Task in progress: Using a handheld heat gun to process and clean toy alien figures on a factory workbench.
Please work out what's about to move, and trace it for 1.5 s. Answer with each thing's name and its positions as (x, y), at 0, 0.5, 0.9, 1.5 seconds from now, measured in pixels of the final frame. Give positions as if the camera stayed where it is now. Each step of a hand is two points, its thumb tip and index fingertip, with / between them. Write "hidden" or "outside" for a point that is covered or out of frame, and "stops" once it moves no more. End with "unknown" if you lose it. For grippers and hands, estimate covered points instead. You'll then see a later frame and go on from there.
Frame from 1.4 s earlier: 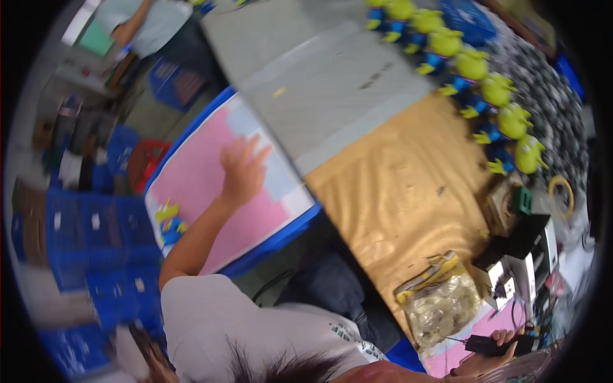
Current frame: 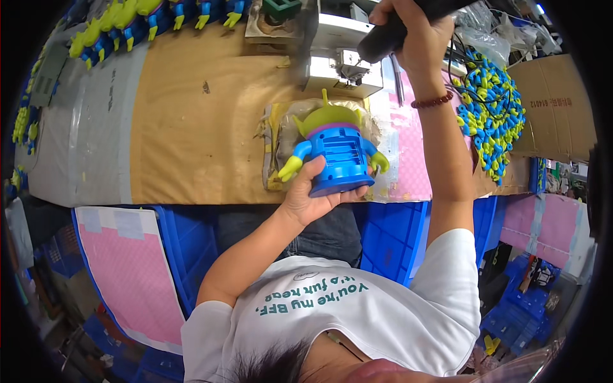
black electric screwdriver: (414, 19) (466, 59) (470, 120) (443, 146)
left hand: (318, 156)/(355, 147) (340, 243)/(348, 210) (335, 175)/(361, 163) (342, 179)/(357, 165)
right hand: (373, 5)/outside (434, 55)/(421, 21) (436, 132)/(444, 56) (396, 181)/(404, 119)

